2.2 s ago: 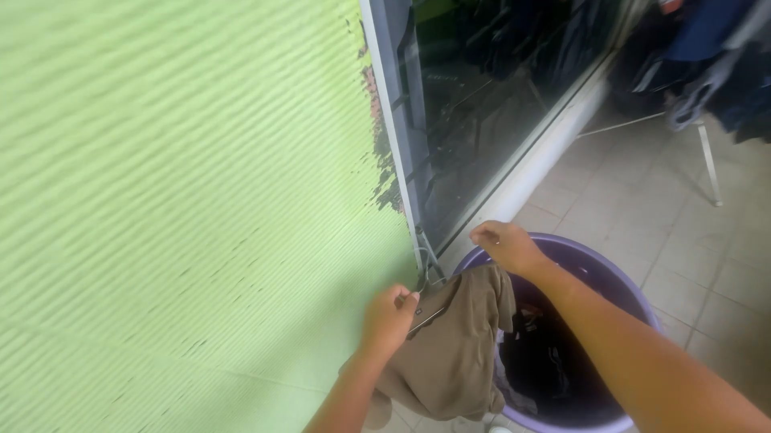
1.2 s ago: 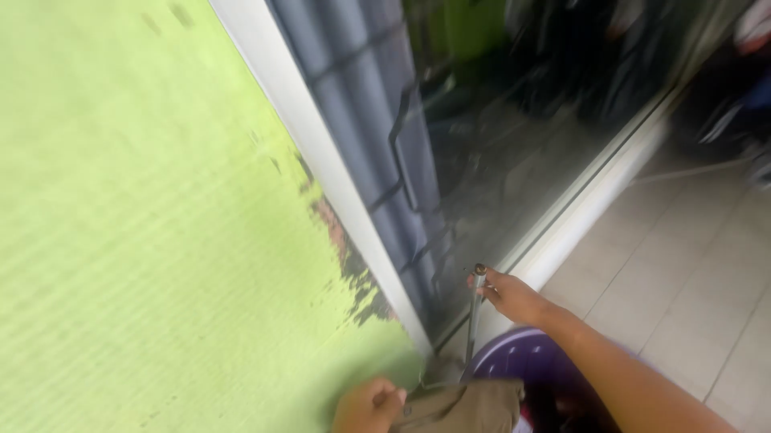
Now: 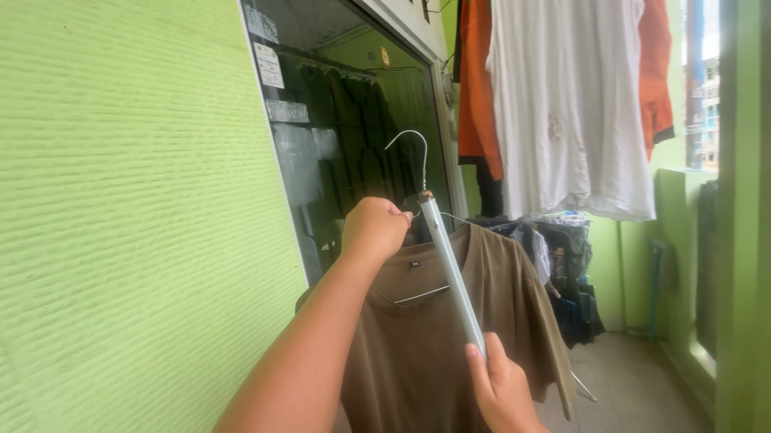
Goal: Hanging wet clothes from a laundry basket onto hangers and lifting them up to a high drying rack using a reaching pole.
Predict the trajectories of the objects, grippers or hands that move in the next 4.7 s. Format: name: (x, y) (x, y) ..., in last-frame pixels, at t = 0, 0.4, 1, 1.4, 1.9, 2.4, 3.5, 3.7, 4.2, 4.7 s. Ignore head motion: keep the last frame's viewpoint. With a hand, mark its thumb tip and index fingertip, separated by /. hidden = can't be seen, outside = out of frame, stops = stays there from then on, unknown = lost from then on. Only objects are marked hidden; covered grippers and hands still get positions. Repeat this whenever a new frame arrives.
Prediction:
brown T-shirt: (440, 343) (464, 275) (539, 97) (586, 68) outside (545, 24) (536, 62) (571, 101) hidden hidden
thin wire hanger: (425, 214) (442, 112) outside outside outside outside hidden hidden hidden hidden
metal reaching pole: (467, 319) (484, 235) (538, 92) (583, 53) (581, 4) (570, 24) (581, 112) (575, 195) (501, 431) (500, 428)
left hand: (410, 216)/(401, 230) (483, 258)/(468, 239) (557, 127)/(550, 136) (537, 88)/(502, 79) (506, 150)/(503, 155) (517, 154)/(511, 157) (451, 186)/(427, 188) (493, 216)/(492, 212) (507, 420)/(503, 417) (505, 432)/(502, 432)
right hand: (471, 350)/(476, 358) (480, 236)/(482, 241) (568, 119)/(559, 98) (584, 173)/(590, 147) (577, 43)/(573, 31) (568, 55)/(564, 41) (564, 109)/(567, 111) (570, 152)/(567, 157) outside outside

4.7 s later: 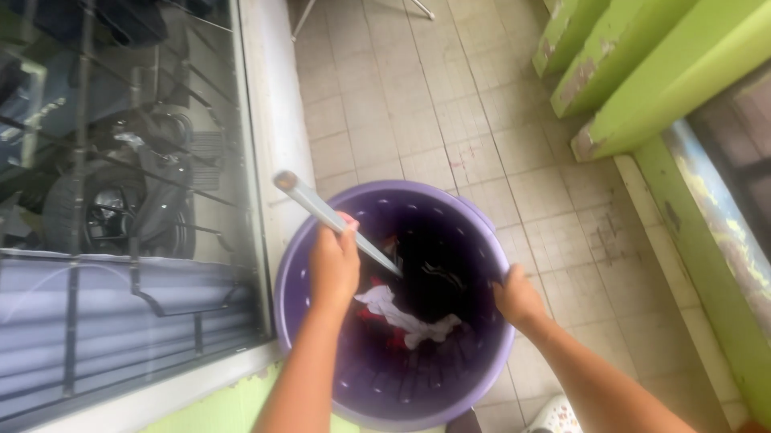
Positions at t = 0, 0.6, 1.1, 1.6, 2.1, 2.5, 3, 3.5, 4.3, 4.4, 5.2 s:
metal reaching pole: (343, 229) (580, 230) outside outside outside (690, 132) hidden hidden hidden hidden hidden
purple laundry basket: (395, 306) (522, 307) outside outside outside stops
black garment with red flowers: (379, 322) (379, 322) (379, 322) (379, 322) (379, 322) (604, 299) (656, 307) outside hidden hidden hidden
left hand: (352, 224)/(348, 222) (498, 217)/(490, 214) outside outside outside outside/(750, 187) (752, 217)/(749, 165) outside unknown
right hand: (495, 285)/(513, 277) (625, 326)/(649, 327) outside outside (641, 324)/(643, 312) (579, 312)/(594, 289) (651, 367)/(651, 362) outside unknown

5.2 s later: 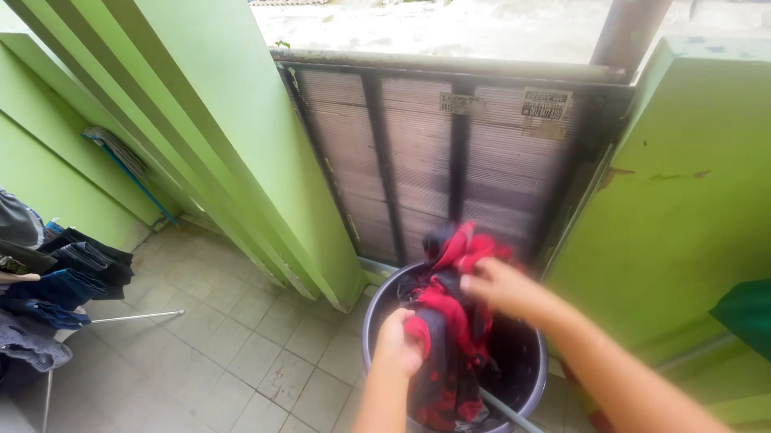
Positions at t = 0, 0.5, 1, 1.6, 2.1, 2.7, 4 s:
black garment with red flowers: (455, 325) (459, 334) (468, 341) (522, 227) (502, 311) (446, 269) (442, 342)
left hand: (411, 309)/(421, 306) (416, 284)/(434, 284) (406, 301)/(415, 294) outside (460, 234)/(469, 227) (344, 171)/(365, 178) (354, 286)/(357, 295)
right hand: (464, 284)/(471, 274) (466, 317)/(468, 321) (515, 264)/(516, 263) (432, 282)/(423, 283) (468, 306)/(458, 309) (436, 263)/(426, 272) (499, 296)/(494, 293)

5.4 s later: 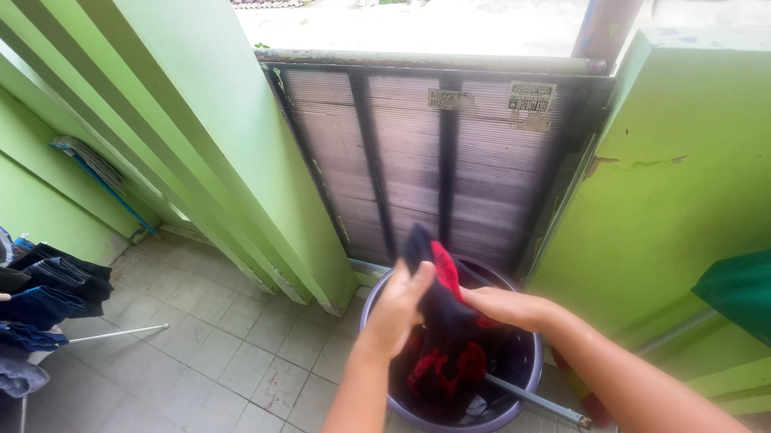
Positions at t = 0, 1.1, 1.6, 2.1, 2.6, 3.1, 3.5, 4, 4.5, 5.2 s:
black garment with red flowers: (446, 319) (473, 212) (419, 154) (436, 119) (544, 274) (620, 340) (677, 377) outside outside (432, 360)
thin wire hanger: hidden hidden hidden hidden hidden hidden outside hidden (653, 262) (428, 285)
left hand: (420, 263)/(425, 242) (461, 297)/(449, 273) (179, 23)/(150, 11) outside (471, 208)/(487, 197) (645, 257)/(665, 273) (733, 284)/(722, 295) outside (569, 236)/(626, 273) (415, 256)/(434, 282)
right hand: (459, 291)/(446, 307) (552, 33)/(549, 21) unknown

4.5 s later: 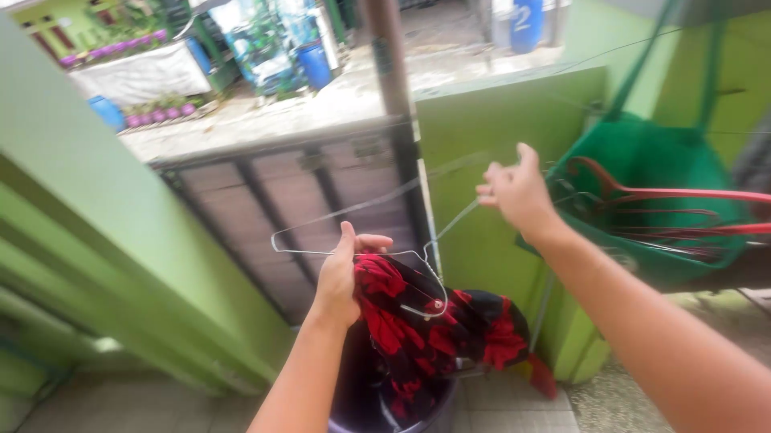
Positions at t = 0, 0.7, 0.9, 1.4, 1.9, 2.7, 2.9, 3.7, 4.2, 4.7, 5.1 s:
black garment with red flowers: (428, 331) (310, 354) (305, 351) (318, 380) (337, 366) (310, 321) (293, 277) (317, 298) (193, 304) (152, 418) outside
thin wire hanger: (404, 229) (302, 298) (328, 311) (305, 361) (347, 408) (322, 329) (325, 327) (288, 239) (203, 202) (61, 274) outside
left hand: (339, 223)/(384, 238) (284, 277)/(307, 294) (298, 316)/(305, 300) (264, 397)/(268, 384) outside/(323, 429) (306, 304)/(314, 300) (284, 246)/(294, 243) (289, 306)/(279, 300) outside outside outside
right hand: (502, 162)/(503, 153) (319, 316)/(319, 305) (333, 317)/(327, 323) (303, 394)/(313, 399) (337, 431)/(333, 429) (304, 357)/(292, 345) (314, 351)/(300, 343) (279, 235)/(275, 238) (199, 175)/(192, 186) (22, 242)/(29, 250) outside

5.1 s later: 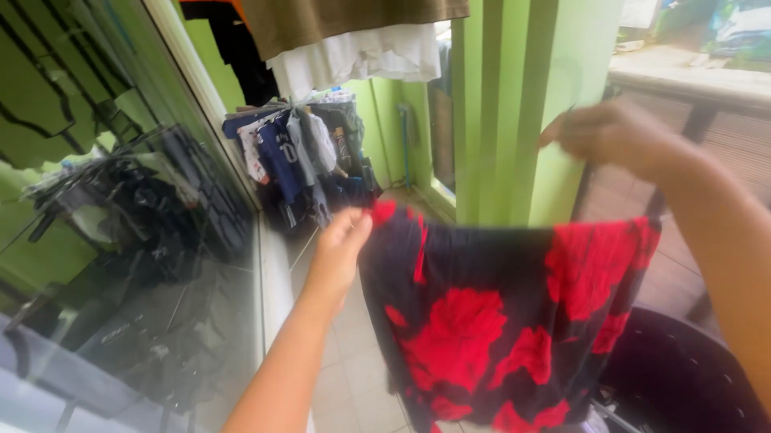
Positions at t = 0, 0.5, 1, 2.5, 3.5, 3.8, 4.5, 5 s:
black garment with red flowers: (500, 325) (452, 373) (493, 361) (439, 387) (451, 378) (467, 404) (461, 400) (496, 373)
thin wire hanger: (524, 180) (474, 242) (481, 263) (441, 292) (447, 301) (443, 290) (466, 319) (494, 295)
left hand: (367, 221)/(374, 219) (359, 277)/(329, 297) (360, 285)/(356, 281) (419, 335)/(411, 326) (467, 346)/(479, 324) (369, 328)/(359, 326) (399, 339)/(391, 312) (437, 324)/(426, 337)
right hand: (560, 153)/(550, 152) (473, 221)/(466, 231) (475, 244)/(468, 248) (420, 245)/(414, 252) (430, 265)/(430, 276) (440, 263)/(462, 289) (470, 304)/(478, 321) (586, 318)/(583, 308)

